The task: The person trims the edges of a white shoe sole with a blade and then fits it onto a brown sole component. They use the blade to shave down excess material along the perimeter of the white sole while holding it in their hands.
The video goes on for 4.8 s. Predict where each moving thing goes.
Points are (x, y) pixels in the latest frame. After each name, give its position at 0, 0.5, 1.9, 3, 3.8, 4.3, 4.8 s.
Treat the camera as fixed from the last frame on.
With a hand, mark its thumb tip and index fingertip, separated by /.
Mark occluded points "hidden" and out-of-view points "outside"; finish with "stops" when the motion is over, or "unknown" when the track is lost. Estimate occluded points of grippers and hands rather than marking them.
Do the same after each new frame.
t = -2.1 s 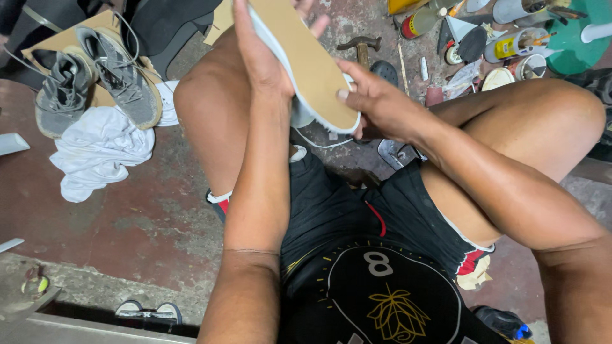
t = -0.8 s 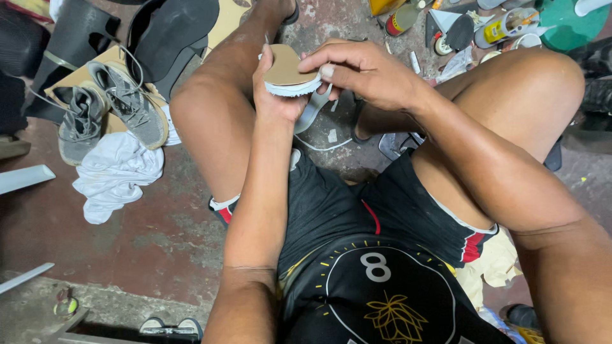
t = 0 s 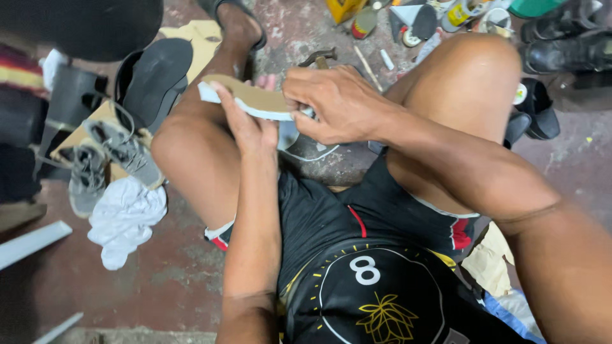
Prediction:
white shoe sole: (253, 110) (255, 87) (253, 91) (238, 94) (251, 91) (272, 76) (271, 67)
red and brown insole: (253, 96) (261, 96) (285, 50) stops
curved metal blade: hidden hidden hidden hidden (390, 155) (384, 159) (403, 105)
left hand: (213, 87)/(251, 78) (278, 72)/(253, 59) (207, 38)/(264, 6) (227, 82)/(250, 70) (250, 72)/(262, 54) (265, 69)/(280, 54) (267, 77)/(276, 73)
right hand: (298, 118)/(300, 104) (535, 38)/(523, 28) (389, 155)/(390, 152) outside/(609, 24) (415, 154)/(414, 144) (410, 159)/(406, 151) (419, 117)/(426, 100)

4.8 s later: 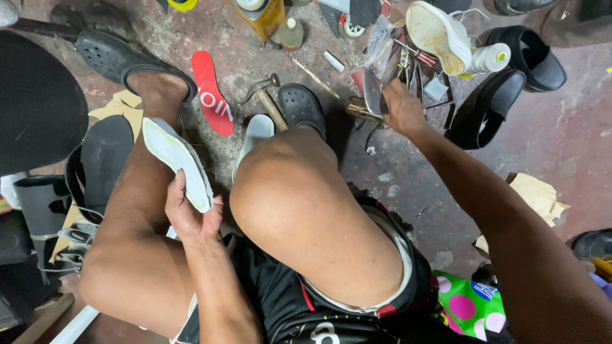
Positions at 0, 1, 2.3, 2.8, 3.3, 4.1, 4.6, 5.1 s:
white shoe sole: (180, 162) (191, 157) (175, 228) (201, 208) (198, 190) (210, 188) (207, 193) (210, 196)
curved metal blade: (373, 94) (350, 34) (180, 258) (181, 239) (185, 254) (170, 224) (184, 235) (179, 220)
left hand: (179, 175)/(188, 165) (191, 168)/(199, 156) (170, 239)/(192, 230) (190, 208)/(212, 210) (192, 196)/(207, 195) (200, 189)/(220, 187) (195, 191)/(214, 189) (199, 196)/(217, 191)
right hand: (385, 116)/(385, 96) (342, 59)/(354, 39) (169, 251)/(209, 237) (174, 233)/(206, 223) (178, 249)/(209, 240) (164, 218)/(197, 209) (179, 229)/(209, 218) (174, 212)/(205, 204)

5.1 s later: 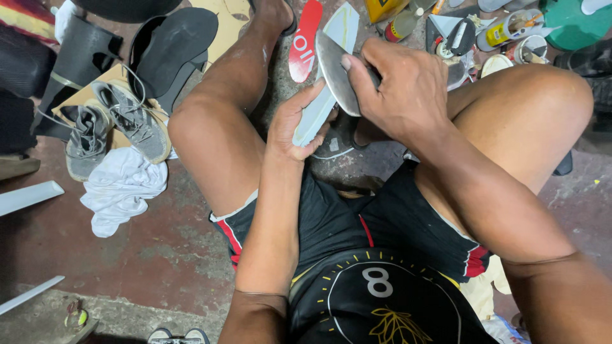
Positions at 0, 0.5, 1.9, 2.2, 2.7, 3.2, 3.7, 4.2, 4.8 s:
white shoe sole: (323, 91) (317, 87) (316, 90) (316, 86) (318, 85) (320, 73) (321, 74) (318, 79) (326, 77)
curved metal blade: (337, 74) (333, 87) (333, 88) (330, 98) (332, 94) (329, 107) (333, 116) (329, 100) (366, 63)
left hand: (316, 85)/(330, 91) (311, 78)/(323, 83) (314, 78)/(323, 78) (311, 75)/(321, 77) (314, 79)/(322, 78) (312, 74)/(325, 74) stops
right hand: (347, 60)/(372, 70) (343, 78)/(367, 86) (341, 81)/(368, 88) (339, 91)/(364, 98) (342, 85)/(367, 91) (337, 101)/(361, 103) (340, 111)/(365, 110) (341, 96)/(365, 101) (344, 110)/(352, 56)

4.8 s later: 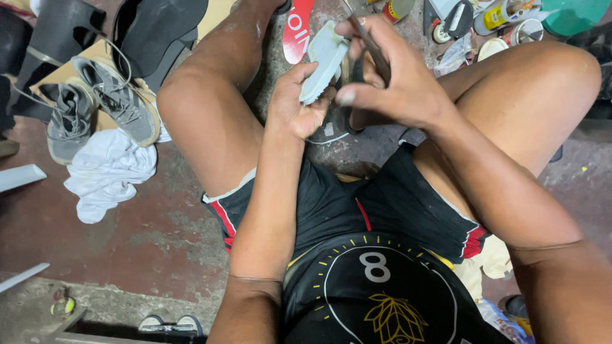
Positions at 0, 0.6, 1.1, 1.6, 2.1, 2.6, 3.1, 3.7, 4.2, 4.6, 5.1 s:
white shoe sole: (323, 61) (327, 77) (327, 70) (333, 82) (325, 77) (329, 79) (320, 78) (331, 79) (330, 74) (332, 78) (333, 80)
curved metal blade: (368, 43) (364, 23) (367, 45) (361, 35) (356, 48) (360, 40) (351, 62) (360, 49) (364, 46) (361, 50) (360, 63)
left hand: (314, 62)/(324, 61) (342, 104)/(326, 43) (336, 77)/(341, 35) (335, 88)/(351, 46) (331, 81)/(342, 40) (336, 84)/(348, 46) (334, 85)/(341, 53) (335, 87)/(349, 48) (346, 82)/(346, 52) (349, 88)/(353, 63) (347, 89)/(350, 64)
right hand: (345, 93)/(354, 36) (341, 75)/(344, 27) (379, 52)/(378, 16) (371, 37)/(380, 8) (366, 54)/(373, 21) (370, 50)/(375, 18) (360, 72)/(366, 38) (369, 59)/(378, 24) (377, 51)/(384, 25) (370, 47)/(375, 27) (366, 64)/(374, 37)

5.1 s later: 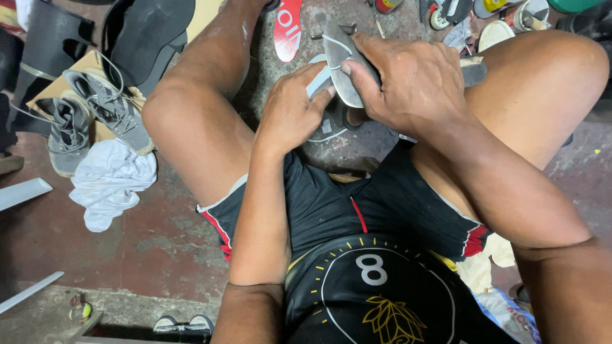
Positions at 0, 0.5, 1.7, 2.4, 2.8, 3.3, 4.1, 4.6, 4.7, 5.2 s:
white shoe sole: (318, 82) (330, 88) (308, 91) (307, 90) (309, 90) (308, 90) (275, 116) (287, 125) (294, 132) (299, 148)
curved metal blade: (341, 65) (363, 54) (350, 70) (349, 70) (351, 58) (346, 68) (401, 36) (334, 96) (322, 109) (332, 110)
left hand: (333, 91)/(335, 65) (331, 105)/(333, 91) (318, 102)/(317, 92) (316, 100)/(317, 90) (318, 102)/(321, 80) (316, 102)/(322, 78) (292, 92)/(307, 48) (253, 61)/(278, 48) (258, 67)/(281, 57) (263, 83)/(271, 82)
right hand: (348, 66)/(354, 36) (376, 47)/(376, 32) (365, 64)/(354, 49) (364, 67)/(359, 45) (366, 52)/(363, 32) (360, 66)/(357, 39) (399, 20)/(387, 6) (328, 88)/(310, 49) (336, 99)/(308, 50) (321, 91)/(313, 38)

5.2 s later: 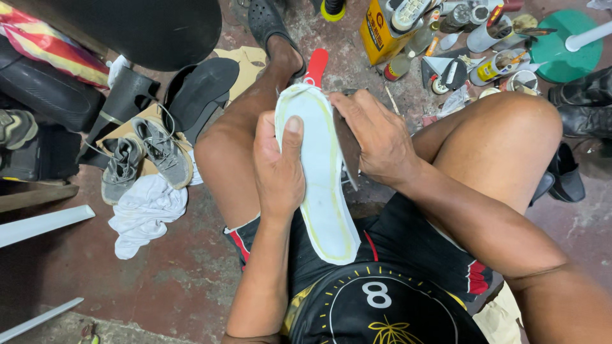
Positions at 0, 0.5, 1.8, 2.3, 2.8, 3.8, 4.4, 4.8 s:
white shoe sole: (318, 172) (326, 174) (329, 178) (325, 176) (331, 184) (316, 190) stops
curved metal blade: (346, 143) (361, 149) (366, 144) (361, 133) (358, 118) (370, 139) (348, 154) (346, 145)
left hand: (294, 120)/(300, 121) (307, 126)/(304, 128) (314, 131)/(308, 134) (310, 131)/(305, 133) (323, 140)/(318, 137) (299, 138)/(307, 140) (303, 140)/(309, 140) (304, 140)/(312, 139)
right hand: (338, 129)/(334, 90) (337, 130)/(340, 97) (338, 127)/(338, 100) (339, 126)/(335, 99) (343, 115)/(333, 91) (351, 126)/(346, 110) (335, 143)/(334, 116) (337, 135)/(336, 111)

